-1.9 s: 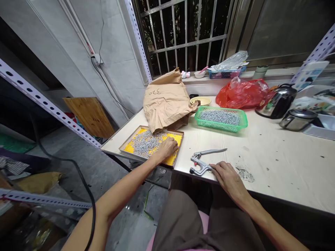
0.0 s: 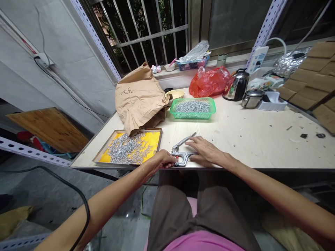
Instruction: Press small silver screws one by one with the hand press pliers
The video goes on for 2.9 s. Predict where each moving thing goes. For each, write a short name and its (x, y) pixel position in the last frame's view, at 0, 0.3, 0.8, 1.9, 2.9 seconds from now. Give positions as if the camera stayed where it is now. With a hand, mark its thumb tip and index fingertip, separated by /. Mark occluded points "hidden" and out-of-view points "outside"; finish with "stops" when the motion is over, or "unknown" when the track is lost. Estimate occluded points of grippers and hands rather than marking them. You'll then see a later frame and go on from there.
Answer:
silver hand press pliers: (183, 154) (182, 154) (183, 154) (192, 151) (178, 151)
left hand: (182, 161)/(176, 163) (180, 161)/(175, 163) (181, 156)/(179, 153) (196, 155)/(191, 151) (210, 177)/(204, 158)
right hand: (191, 157)/(187, 146) (192, 158)/(185, 140) (191, 156)/(191, 147) (195, 154)/(198, 151) (172, 160)/(172, 164)

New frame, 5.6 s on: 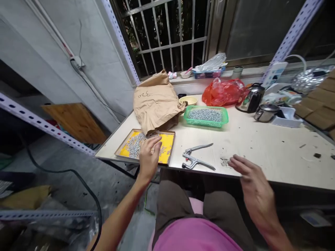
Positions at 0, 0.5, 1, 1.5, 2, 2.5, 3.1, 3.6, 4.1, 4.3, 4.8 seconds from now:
silver hand press pliers: (194, 159) (194, 159) (195, 156) (198, 155) (198, 156) (197, 156) (201, 153) (204, 154) (204, 154) (196, 157) (195, 153)
small silver screw: hidden hidden (187, 154) (193, 159) (193, 161) (193, 161) hidden hidden hidden hidden hidden
left hand: (161, 145)/(163, 140) (171, 147)/(172, 149) (187, 152)/(184, 153) (195, 158)/(191, 160) (197, 163)/(191, 163) (197, 163)/(192, 163) (201, 159)/(201, 150) (206, 156)/(205, 153) (207, 161)/(209, 153) (219, 174)/(217, 163) (202, 183)/(205, 178)

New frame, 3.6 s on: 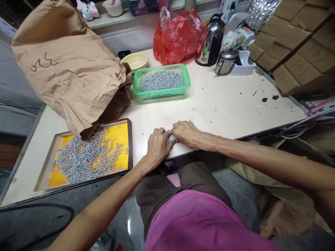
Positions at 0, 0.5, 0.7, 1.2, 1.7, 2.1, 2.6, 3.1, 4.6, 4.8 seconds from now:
silver hand press pliers: (171, 137) (171, 138) (164, 144) (160, 142) (161, 148) (162, 146) stops
left hand: (174, 141)/(171, 137) (176, 148)/(175, 138) (190, 159)/(186, 146) (174, 183)/(176, 174) (122, 149)/(124, 151) (117, 145)/(119, 145) (157, 151)/(155, 154) (158, 152)/(154, 157) stops
right hand: (176, 138)/(175, 135) (176, 140)/(175, 133) (173, 126)/(173, 126) (150, 160)/(152, 161) (137, 88)/(132, 74) (172, 150)/(172, 150) (175, 146)/(175, 147) (177, 146)/(174, 146) (172, 148)/(168, 130) (172, 149)/(173, 135)

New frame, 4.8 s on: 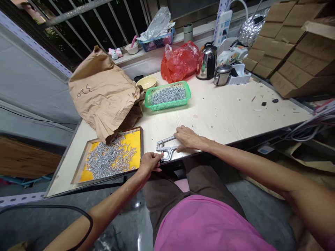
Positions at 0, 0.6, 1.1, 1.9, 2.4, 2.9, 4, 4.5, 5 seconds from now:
silver hand press pliers: (169, 148) (175, 141) (176, 144) (179, 136) (170, 142) (167, 144) (172, 144) stops
left hand: (163, 154)/(161, 159) (173, 148)/(175, 137) (176, 149)/(176, 143) (179, 141)/(178, 133) (196, 156)/(192, 143) (193, 163)/(190, 151) (151, 150)/(152, 152) (167, 149)/(164, 153) (169, 152)/(165, 156)
right hand: (177, 151)/(178, 139) (177, 149)/(177, 139) (180, 148)/(181, 145) (181, 138)/(181, 131) (177, 132)/(176, 133) (159, 150)/(160, 153) (179, 146)/(181, 146) (180, 145)/(181, 146) (178, 149)/(174, 132)

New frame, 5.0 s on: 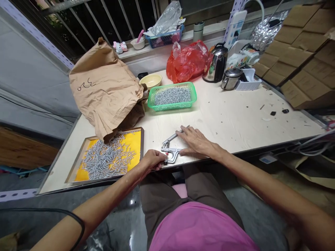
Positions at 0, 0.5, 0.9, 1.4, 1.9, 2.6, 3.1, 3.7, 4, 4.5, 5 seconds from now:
silver hand press pliers: (173, 149) (172, 151) (178, 148) (183, 148) (181, 147) (169, 149) (168, 156) (170, 153) (172, 144) (173, 141) (173, 141)
left hand: (170, 157)/(166, 161) (166, 158)/(164, 164) (177, 157)/(179, 145) (182, 153)/(181, 146) (183, 155)/(184, 147) (196, 169)/(193, 156) (155, 158)/(158, 152) (138, 153)/(140, 155) (136, 152)/(139, 155) (170, 146)/(167, 149) (173, 146)/(169, 151)
right hand: (180, 154)/(177, 136) (180, 153)/(176, 141) (183, 154)/(176, 137) (186, 152)/(187, 147) (186, 149)/(187, 143) (161, 162)/(164, 163) (154, 104)/(152, 101) (180, 155)/(181, 157) (182, 139)/(182, 142) stops

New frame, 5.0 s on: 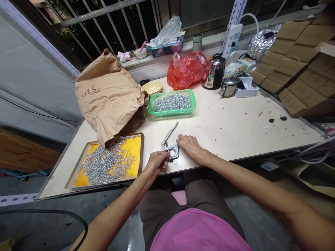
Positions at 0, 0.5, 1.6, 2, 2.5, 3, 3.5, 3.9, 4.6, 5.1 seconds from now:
silver hand press pliers: (173, 146) (173, 147) (171, 147) (172, 149) (178, 147) (180, 147) (180, 146) (170, 152) stops
left hand: (172, 152)/(169, 157) (170, 155)/(166, 160) (169, 157)/(166, 160) (168, 158)/(166, 162) (179, 152)/(179, 143) (180, 151)/(179, 146) (179, 151)/(181, 144) (193, 163)/(191, 154) (156, 162)/(157, 164) (163, 161)/(160, 163)
right hand: (182, 144)/(179, 146) (181, 145)/(179, 149) (177, 150)/(177, 137) (181, 152)/(180, 142) (181, 151)/(179, 143) (183, 151)/(183, 145) (183, 151)/(184, 143) (183, 138)/(182, 138) (181, 157)/(180, 155) (179, 155)/(176, 153)

